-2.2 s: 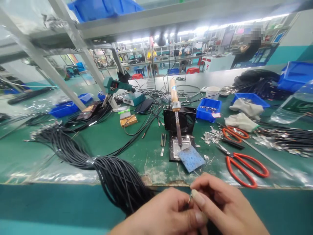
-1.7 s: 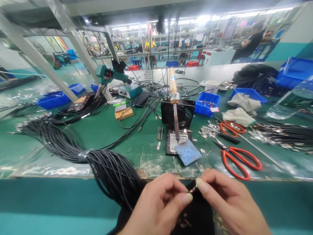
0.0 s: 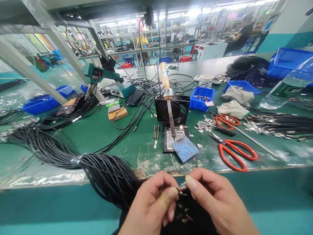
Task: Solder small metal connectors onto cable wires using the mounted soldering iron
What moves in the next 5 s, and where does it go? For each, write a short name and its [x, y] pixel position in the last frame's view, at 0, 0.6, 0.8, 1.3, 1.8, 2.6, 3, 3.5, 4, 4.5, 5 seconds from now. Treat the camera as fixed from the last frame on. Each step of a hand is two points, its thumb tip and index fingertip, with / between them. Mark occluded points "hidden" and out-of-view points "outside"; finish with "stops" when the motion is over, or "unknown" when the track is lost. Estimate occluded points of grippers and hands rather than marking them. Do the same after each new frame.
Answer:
black cable with metal connector: [182, 187] [190, 195] [191, 193] [188, 183] [188, 182] [189, 189] [187, 189] [184, 190] [174, 181] [171, 178] [175, 177]
left hand: [179, 185]/[178, 196] [186, 202]/[184, 209] [185, 198]/[186, 201] [177, 199]/[191, 193] [176, 197]/[192, 198] [183, 198]/[176, 200] [182, 193]/[183, 200] [182, 190]/[181, 198] [173, 179]/[175, 193] stops
right hand: [186, 177]/[191, 197] [193, 183]/[198, 200] [192, 179]/[200, 198] [187, 175]/[195, 194] [186, 177]/[195, 193] [190, 174]/[199, 195] [189, 178]/[192, 196] [186, 177]/[193, 200] [183, 182]/[178, 181] [175, 181]/[169, 179] [175, 178]/[174, 187]

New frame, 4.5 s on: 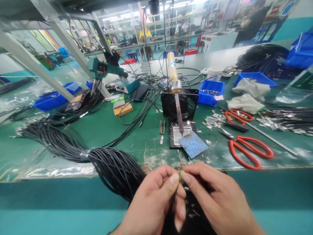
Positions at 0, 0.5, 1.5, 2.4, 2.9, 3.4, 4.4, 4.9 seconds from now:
black cable with metal connector: [179, 173] [183, 172] [181, 172] [173, 169] [169, 166] [168, 165] [169, 165] [173, 173]
large red-handled scissors: [246, 148] [246, 148] [246, 148] [246, 148] [243, 148] [208, 176] [203, 176] [220, 163]
left hand: [179, 172]/[183, 187] [182, 173]/[184, 186] [180, 172]/[184, 186] [174, 170]/[176, 189] [171, 170]/[170, 188] [169, 170]/[168, 187] [170, 170]/[169, 186] [172, 172]/[171, 186]
right hand: [184, 176]/[177, 174] [184, 173]/[182, 181] [182, 177]/[179, 177] [249, 149]/[253, 142] [253, 147]/[254, 149] [214, 183]/[210, 168] [212, 182]/[201, 171] unknown

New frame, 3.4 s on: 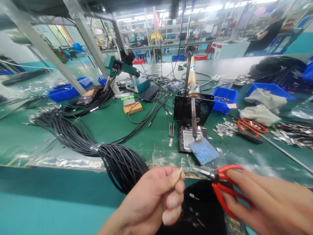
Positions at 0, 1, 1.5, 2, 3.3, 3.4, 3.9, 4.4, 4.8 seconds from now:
black cable with metal connector: [182, 167] [183, 168] [187, 176] [209, 189] [208, 198] [206, 197] [203, 199] [203, 193] [203, 193]
large red-handled scissors: [226, 184] [217, 183] [237, 170] [256, 159] stops
left hand: [181, 173]/[182, 190] [182, 172]/[183, 190] [186, 176]/[185, 189] [211, 193]/[201, 196] [208, 196]/[207, 209] [207, 195]/[206, 208] [202, 199]/[204, 207] [197, 193]/[202, 203] [197, 195]/[203, 203]
right hand: [230, 191]/[224, 176] [227, 190]/[214, 178] unknown

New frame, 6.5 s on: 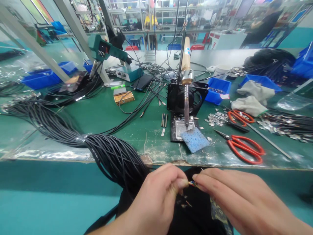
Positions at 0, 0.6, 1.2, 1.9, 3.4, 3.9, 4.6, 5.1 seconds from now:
black cable with metal connector: [192, 183] [190, 183] [189, 181] [192, 180] [190, 158] [188, 141] [186, 135] [185, 133]
thin solder wire: [202, 169] [200, 173] [198, 169] [200, 168] hidden hidden [189, 136] [187, 135]
left hand: [181, 178]/[184, 195] [181, 178]/[184, 196] [181, 177]/[185, 191] [193, 180]/[197, 190] [189, 157]/[188, 170] [188, 139]/[187, 151] [185, 134]/[183, 145] [184, 133]/[183, 143]
right hand: [223, 198]/[196, 182] [220, 199]/[195, 183] [193, 177]/[195, 196] [196, 178]/[196, 194] unknown

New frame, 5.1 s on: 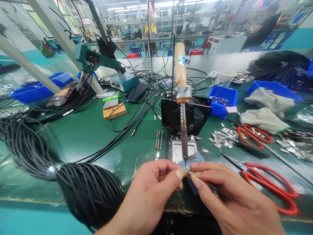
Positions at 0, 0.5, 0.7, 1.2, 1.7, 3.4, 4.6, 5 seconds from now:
thin solder wire: [189, 172] [189, 170] [188, 169] [189, 169] [189, 167] [225, 159] hidden hidden
left hand: [185, 169]/[184, 185] [185, 168]/[185, 181] [185, 167]/[185, 180] [185, 165]/[185, 179] [185, 164]/[184, 178] [144, 170]/[148, 164] unknown
right hand: [197, 181]/[196, 181] [197, 179]/[195, 181] [196, 178]/[195, 180] [196, 177]/[194, 178] [196, 176]/[195, 178] [233, 175]/[233, 167] [262, 191]/[251, 176] outside

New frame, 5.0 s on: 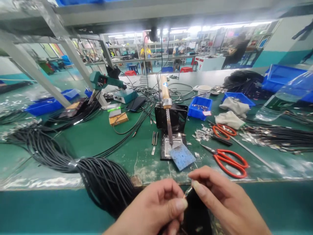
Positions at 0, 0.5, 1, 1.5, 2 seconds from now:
black cable with metal connector: [188, 191] [186, 197] [185, 193] [182, 193] [180, 192]
left hand: [188, 197]/[180, 202] [190, 202]/[183, 205] [184, 195]/[183, 198] [182, 193]/[180, 195] [182, 193]/[178, 195]
right hand: [195, 186]/[190, 181] [192, 194]/[189, 200] [188, 185]/[191, 201] [185, 183]/[189, 200] [182, 181]/[188, 201]

